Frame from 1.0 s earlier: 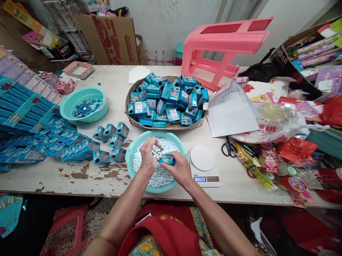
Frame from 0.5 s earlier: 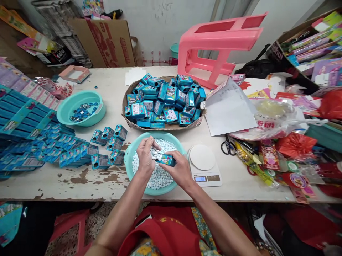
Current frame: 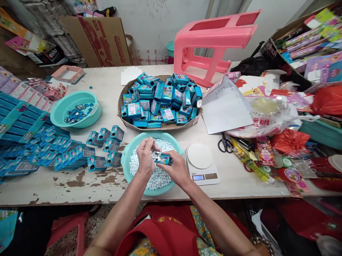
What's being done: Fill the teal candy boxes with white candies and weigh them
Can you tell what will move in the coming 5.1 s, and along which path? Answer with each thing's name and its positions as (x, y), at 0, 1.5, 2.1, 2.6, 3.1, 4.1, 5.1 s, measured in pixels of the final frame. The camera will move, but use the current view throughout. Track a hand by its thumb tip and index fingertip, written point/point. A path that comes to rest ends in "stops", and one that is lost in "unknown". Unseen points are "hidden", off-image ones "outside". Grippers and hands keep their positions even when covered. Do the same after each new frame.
teal candy box: (163, 159) (165, 160) (164, 159) (165, 159) (163, 159) (209, 152) (206, 154)
teal candy box: (140, 124) (140, 124) (140, 124) (140, 124) (140, 124) (141, 122) (174, 166)
left hand: (152, 139)/(154, 144) (151, 146)/(151, 150) (150, 140)/(149, 143) (151, 137)/(152, 143) (149, 137)/(153, 143) (159, 123)/(157, 120) (165, 161)/(168, 163)
right hand: (158, 165)/(161, 155) (163, 164)/(166, 156) (158, 164)/(162, 156) (159, 164)/(163, 155) (158, 163)/(162, 154) (207, 154)/(212, 149) (171, 174)/(178, 158)

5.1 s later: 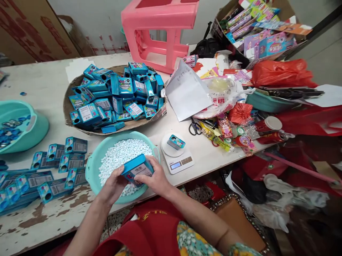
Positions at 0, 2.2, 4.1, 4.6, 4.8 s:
teal candy box: (137, 169) (135, 171) (141, 159) (133, 162) (126, 168)
right hand: (135, 179)/(144, 159) (136, 176)/(138, 166) (144, 165)/(147, 154) (134, 166)/(135, 159) (126, 171)/(127, 163)

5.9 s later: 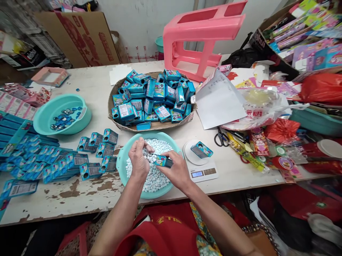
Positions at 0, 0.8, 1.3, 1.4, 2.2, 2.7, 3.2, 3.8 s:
teal candy box: (201, 150) (201, 150) (201, 150) (201, 150) (205, 148) (186, 152) (173, 153) (101, 182)
teal candy box: (162, 161) (162, 162) (163, 173) (171, 180) (190, 185) stops
left hand: (142, 138)/(147, 146) (150, 141)/(151, 148) (153, 152)/(151, 155) (157, 157)/(153, 159) (209, 151)/(212, 142) (166, 138)/(177, 139) (155, 156)/(153, 143) (104, 184)/(96, 183)
right hand: (159, 163)/(161, 156) (159, 166)/(160, 158) (165, 182)/(169, 170) (174, 189)/(178, 176) (195, 192)/(197, 182) (189, 158)/(192, 149) (172, 160)/(176, 152) (188, 193)/(190, 180)

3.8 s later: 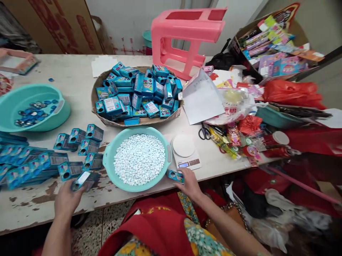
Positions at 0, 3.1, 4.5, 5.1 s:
teal candy box: (176, 176) (214, 164) (191, 143) (164, 150)
left hand: (89, 183)/(78, 182) (188, 191)/(184, 184) unknown

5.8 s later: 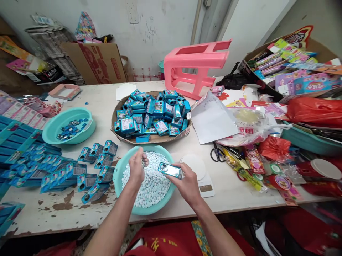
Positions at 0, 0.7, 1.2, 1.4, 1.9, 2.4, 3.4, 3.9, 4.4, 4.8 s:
teal candy box: (170, 170) (200, 160) (198, 163) stops
teal candy box: (161, 127) (166, 124) (179, 143) (183, 167) (175, 188) (156, 178) (160, 173) (164, 173) (169, 170) (160, 170)
left hand: (146, 150)/(147, 158) (169, 131)/(167, 122) (185, 145)/(174, 133) (165, 160)/(164, 155) (161, 170)/(159, 171) (144, 159)/(143, 163) (151, 154)/(152, 157) (148, 151)/(150, 153) (162, 171)/(161, 169) (146, 157)/(146, 160)
right hand: (166, 174)/(170, 165) (200, 161)/(204, 157) (182, 169)/(198, 151) (176, 175)/(180, 162) (172, 191)/(175, 181) (153, 183)/(154, 173) (158, 177)/(159, 168) (162, 177)/(164, 168) (166, 173)/(169, 165) (159, 175)/(160, 167)

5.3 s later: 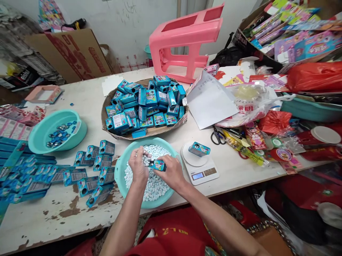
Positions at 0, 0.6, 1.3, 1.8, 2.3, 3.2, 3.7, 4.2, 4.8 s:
teal candy box: (199, 149) (199, 149) (199, 149) (199, 149) (199, 149) (199, 149) (199, 149) (199, 149) (178, 151)
teal candy box: (157, 165) (158, 163) (165, 164) (167, 167) (156, 168) (166, 168) (194, 195) (188, 188) (188, 188)
left hand: (143, 146)/(144, 151) (145, 144)/(146, 149) (152, 158)/(151, 155) (148, 154)/(148, 159) (143, 150)/(144, 156) (136, 146)/(139, 154) (156, 157)/(155, 161) (159, 158)/(159, 157) (151, 142)/(163, 142)
right hand: (156, 168)/(157, 160) (157, 166)/(157, 160) (162, 169)/(165, 159) (164, 172)/(167, 161) (155, 172)/(156, 163) (166, 175)/(167, 165) (194, 199)/(194, 191) (207, 169)/(219, 160) (179, 158)/(180, 151)

